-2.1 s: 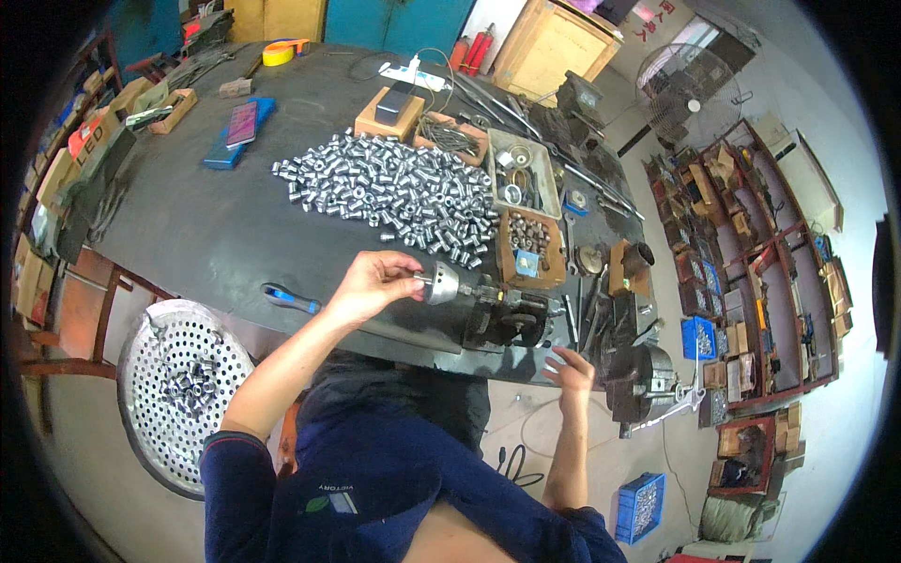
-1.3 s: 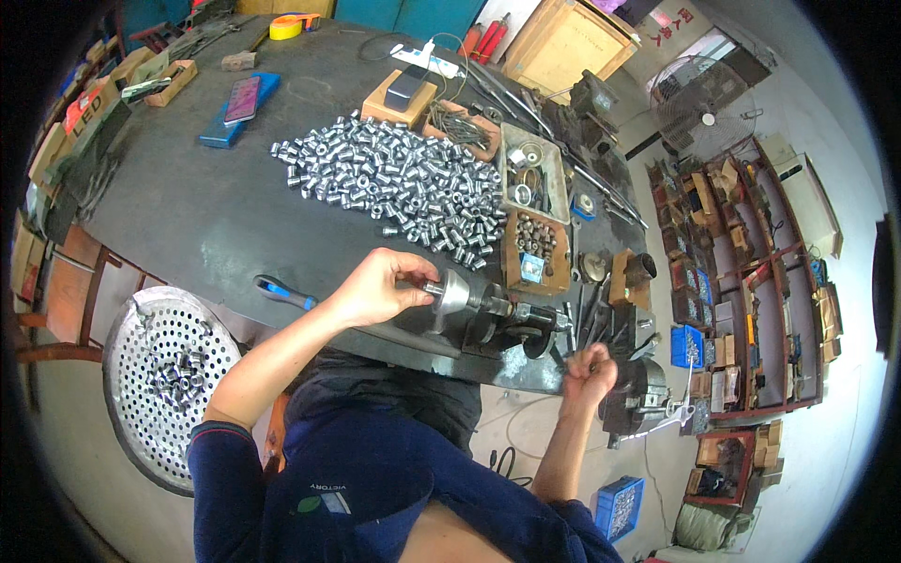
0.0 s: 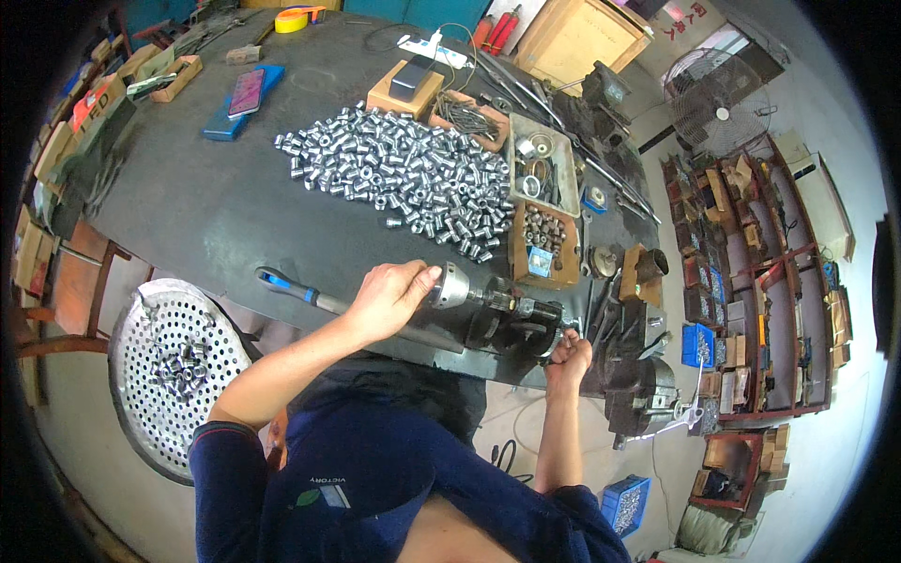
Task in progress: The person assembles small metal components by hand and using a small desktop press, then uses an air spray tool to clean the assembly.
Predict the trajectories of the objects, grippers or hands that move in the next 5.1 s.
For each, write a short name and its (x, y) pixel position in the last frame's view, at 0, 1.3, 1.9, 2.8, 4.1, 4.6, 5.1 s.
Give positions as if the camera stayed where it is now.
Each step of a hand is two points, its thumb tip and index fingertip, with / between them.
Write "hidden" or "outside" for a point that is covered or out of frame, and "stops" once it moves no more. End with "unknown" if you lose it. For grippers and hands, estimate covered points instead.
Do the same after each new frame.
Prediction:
silver air spray gun: (681, 421) (681, 421) (681, 421) (681, 421) (732, 418) (487, 422) (468, 393)
small chrome fitting: hidden hidden hidden hidden (396, 283) (380, 324) (365, 335)
black crank handle of the desktop press: (558, 345) (557, 345) (556, 349) (555, 335) (557, 368) stops
left hand: (436, 272)/(424, 288) (443, 262)/(432, 280) (441, 267)/(421, 286) (441, 259)/(436, 281) (390, 288)/(398, 273) (373, 323)/(381, 319) (366, 346)/(365, 322)
right hand: (576, 334)/(569, 331) (578, 332)/(573, 332) (579, 334)/(571, 335) (568, 317)/(563, 317) (710, 421)/(708, 417) (492, 440)/(494, 425) (475, 414)/(478, 411)

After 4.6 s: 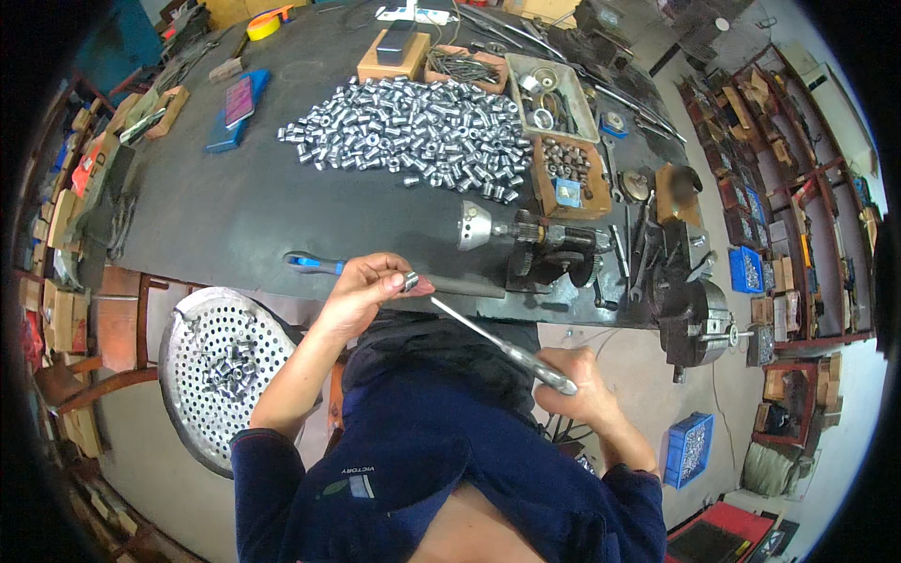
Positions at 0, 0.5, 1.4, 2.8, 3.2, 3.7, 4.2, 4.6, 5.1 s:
silver air spray gun: (535, 366) (512, 337) (512, 334) (407, 286) (330, 280) (210, 282) (318, 305) (307, 311) (319, 317)
small chrome fitting: (410, 280) (399, 295) (402, 296) hidden (406, 242) stops
left hand: (401, 279)/(411, 275) (402, 307)/(397, 283) (406, 307)/(403, 282) (446, 324)/(424, 262) (374, 301)/(373, 263) (272, 313)/(273, 274) (335, 341)/(344, 319) (327, 338)/(334, 317) (331, 346)/(349, 321)
right hand: (545, 386)/(545, 370) (524, 360)/(527, 357) (517, 361)/(523, 356) (419, 325)/(428, 281) (695, 290)/(633, 198) (742, 329)/(729, 226) (721, 314)/(700, 244) (699, 323)/(676, 248) (736, 326)/(719, 224)

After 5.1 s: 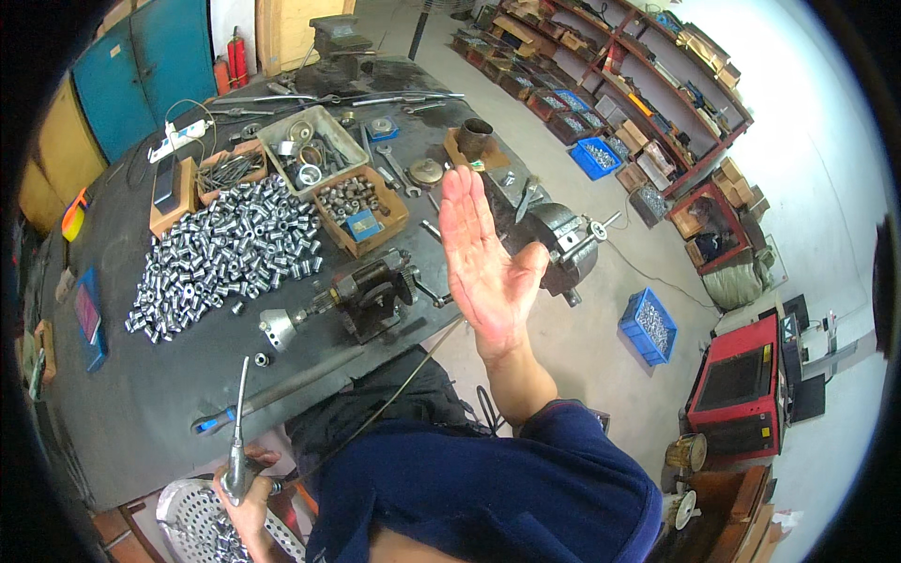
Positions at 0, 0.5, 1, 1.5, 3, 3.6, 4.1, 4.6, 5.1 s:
silver air spray gun: (237, 467) (237, 464) (235, 464) (227, 452) (223, 458) (228, 461) (232, 461) (258, 439) (257, 435)
black crank handle of the desktop press: (439, 300) (439, 300) (439, 300) (439, 300) (439, 300) (439, 300) (439, 300) (454, 289) (441, 269)
left hand: (261, 483)/(258, 456) (266, 483)/(261, 454) (261, 481)/(254, 455) (255, 475)/(252, 451) (249, 475)/(249, 456) (256, 479)/(255, 457) (261, 474)/(259, 457) (277, 456)/(278, 442) (278, 448)/(279, 438)
right hand: (546, 254)/(474, 173) (572, 253)/(497, 162) (605, 251)/(545, 134) (644, 270)/(618, 155) (644, 278)/(622, 168) (648, 282)/(625, 173) (564, 270)/(512, 200) (476, 258)/(454, 254) (449, 247)/(440, 249)

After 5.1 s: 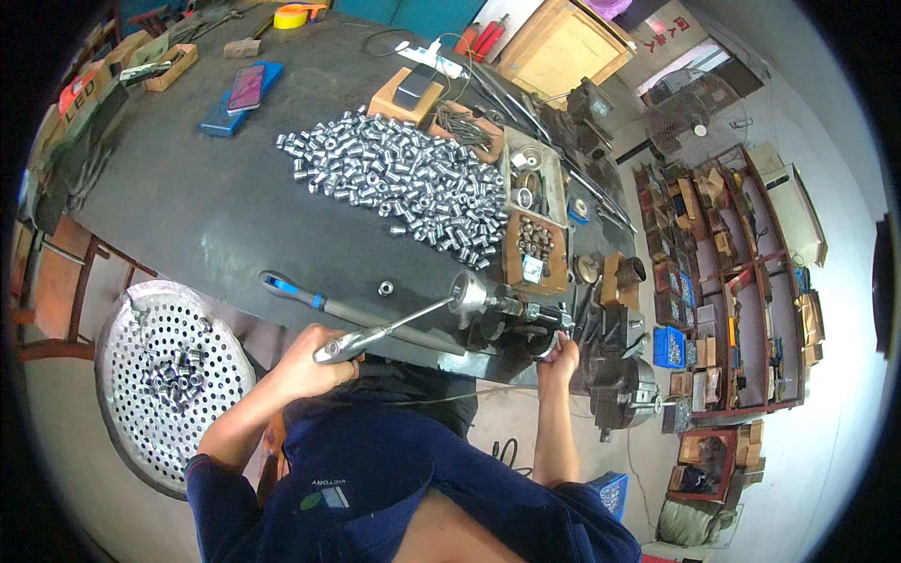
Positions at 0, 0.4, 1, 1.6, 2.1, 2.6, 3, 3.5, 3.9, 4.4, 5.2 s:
silver air spray gun: (349, 343) (346, 345) (298, 332) (554, 362) (690, 418) (663, 406) (665, 410) stops
small chrome fitting: (386, 289) (386, 289) (386, 289) (386, 289) (386, 289) (386, 289) (382, 288) (448, 285) stops
black crank handle of the desktop press: (552, 346) (578, 329) (540, 353) (540, 353) (540, 353) (540, 353) (540, 353) (552, 344) (547, 346) (551, 351) (559, 362)
left hand: (352, 368)/(356, 360) (352, 366)/(356, 360) (350, 364)/(355, 325) (536, 388)/(566, 338) (355, 276)/(360, 268) (378, 286)/(376, 276) (387, 294)/(382, 278) (448, 285)/(449, 281) (448, 291)/(452, 283) (451, 284)/(448, 288) (450, 281)/(446, 288)
right hand: (567, 336)/(559, 331) (612, 308)/(598, 290) (517, 400)/(519, 355) (518, 407)/(559, 349) (678, 419)/(677, 408) (667, 408)/(665, 409) (668, 421)/(687, 411) (566, 337)/(557, 328) (569, 342)/(559, 332) (572, 344)/(563, 338) (583, 349)/(575, 344)

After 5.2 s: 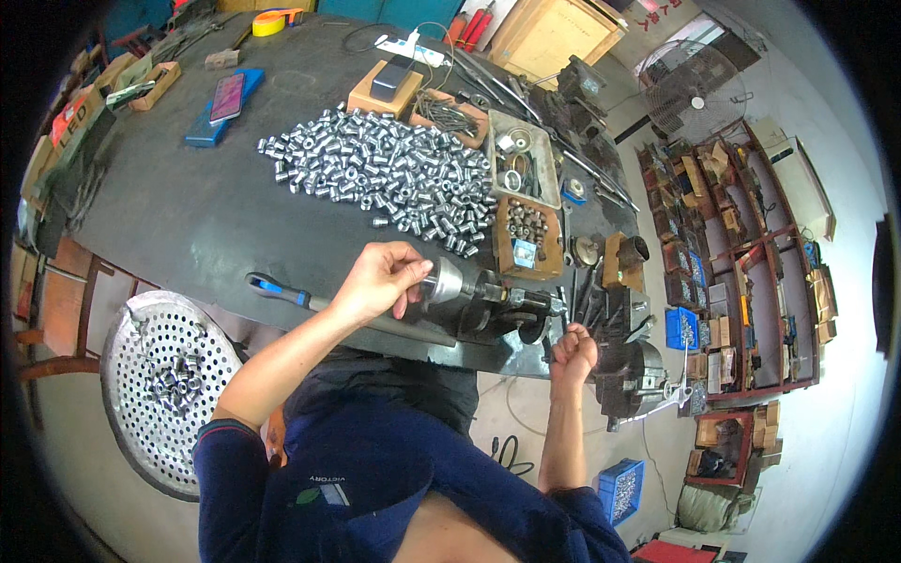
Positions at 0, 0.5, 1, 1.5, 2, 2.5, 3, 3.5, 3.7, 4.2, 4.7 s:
small chrome fitting: (427, 277) (425, 278) (425, 276) (424, 279) hidden hidden hidden hidden hidden (389, 282) (385, 294)
black crank handle of the desktop press: (555, 349) (579, 311) (549, 329) (553, 349) (547, 346) (551, 351) (568, 347) (547, 326) (561, 290) (547, 334) (545, 334)
left hand: (427, 270)/(425, 277) (425, 277)/(424, 273) (425, 280)/(428, 272) (424, 269)/(417, 277) (430, 262)/(412, 284) (426, 263)/(410, 284) (431, 268)/(411, 287) (425, 262)/(416, 286) (425, 261)/(410, 291) (391, 294)/(390, 280) (382, 306)/(385, 287)
right hand: (582, 334)/(573, 329) (609, 292)/(599, 286) (562, 311)/(554, 309) (578, 335)/(571, 330) (572, 331)/(564, 330) (576, 332)/(566, 330) (600, 324)/(590, 322) (559, 303)/(550, 304) (577, 271)/(567, 269) (563, 325)/(555, 321) (563, 322)/(554, 319)

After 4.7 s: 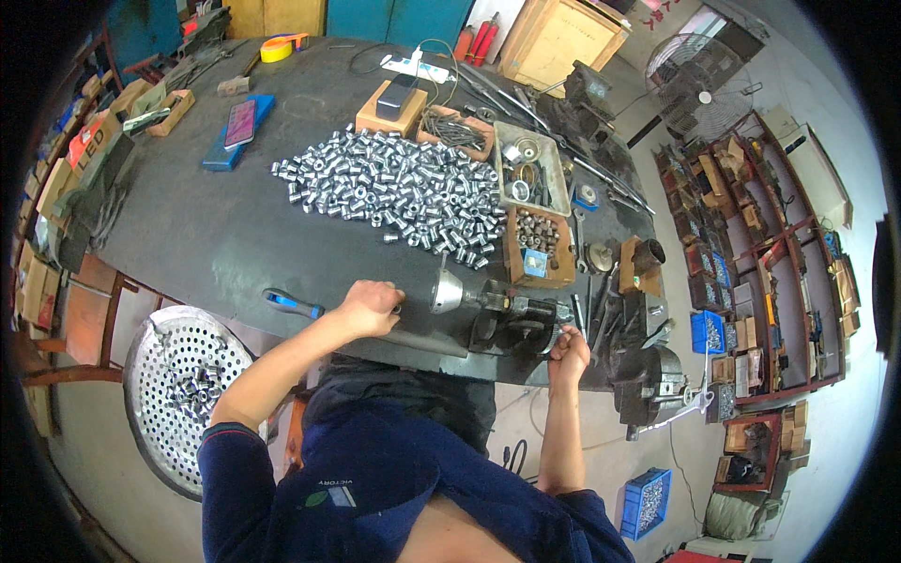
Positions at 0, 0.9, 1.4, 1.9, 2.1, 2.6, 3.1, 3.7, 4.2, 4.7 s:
small chrome fitting: hidden (427, 286) (427, 285) (428, 287) (425, 288) (428, 287) (429, 290) (428, 289) (236, 327) (209, 347)
black crank handle of the desktop press: (558, 342) (560, 342) (572, 355) (585, 313) (571, 298) (575, 354) (572, 356) (582, 330) (540, 355) (553, 354)
left hand: (394, 318)/(397, 300) (426, 293)/(430, 282) (428, 295)/(432, 284) (428, 291)/(432, 282) (426, 277)/(427, 278) (429, 291)/(431, 281) (429, 282)/(424, 297) (428, 279)/(422, 298) (237, 336)/(232, 332) (223, 349)/(214, 333)
right hand: (576, 330)/(567, 327) (576, 328)/(568, 326) (601, 338)/(593, 334) (614, 283)/(604, 280) (591, 274)/(582, 272) (611, 328)/(599, 329) (599, 333)/(592, 333) (620, 305)/(611, 303) (551, 372)/(545, 364) (512, 392)/(504, 385)

